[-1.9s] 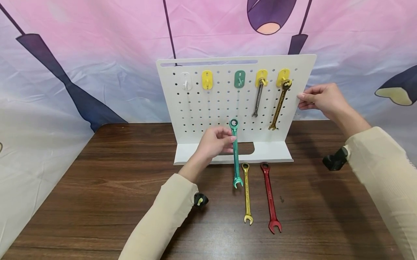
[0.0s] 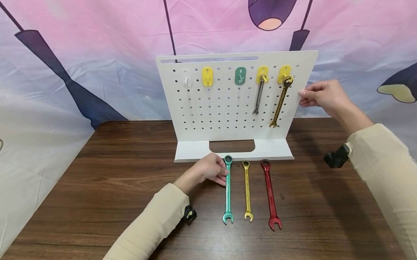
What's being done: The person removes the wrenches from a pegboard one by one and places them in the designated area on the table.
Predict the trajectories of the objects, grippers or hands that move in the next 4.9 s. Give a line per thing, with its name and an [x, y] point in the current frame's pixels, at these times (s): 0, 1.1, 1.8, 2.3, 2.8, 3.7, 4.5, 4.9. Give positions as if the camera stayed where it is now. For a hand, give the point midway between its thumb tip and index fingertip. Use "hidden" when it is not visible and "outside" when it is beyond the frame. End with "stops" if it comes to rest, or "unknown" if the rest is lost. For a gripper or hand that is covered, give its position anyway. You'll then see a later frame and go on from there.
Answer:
left hand: [222, 173] [220, 177] [216, 163] [215, 157] [217, 148] [228, 130] [245, 100] [249, 92]

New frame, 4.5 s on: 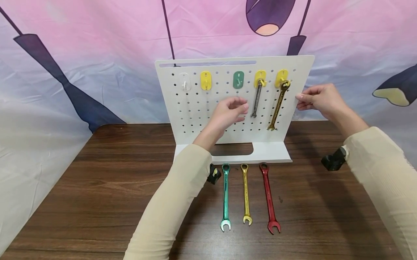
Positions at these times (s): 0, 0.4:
left hand: [243, 104] [247, 95]

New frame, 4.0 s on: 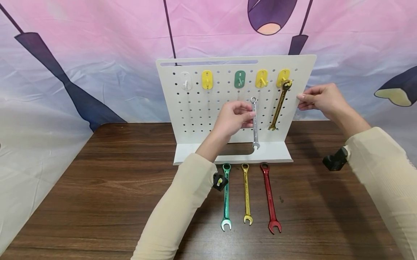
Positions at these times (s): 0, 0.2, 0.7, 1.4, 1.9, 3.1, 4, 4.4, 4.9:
small silver wrench: [255, 123] [251, 130] [241, 143] [226, 159] [217, 173] [209, 184] [209, 185] stops
left hand: [251, 113] [245, 119] [235, 134] [219, 151] [211, 163] [204, 175] [201, 175] [201, 166] [208, 154]

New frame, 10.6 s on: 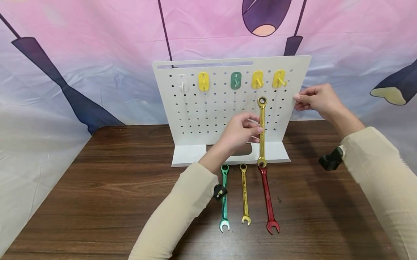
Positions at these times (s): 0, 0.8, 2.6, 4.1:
large gold wrench: [262, 133] [227, 149] [185, 193] [184, 196]
left hand: [258, 126] [223, 144] [181, 185] unknown

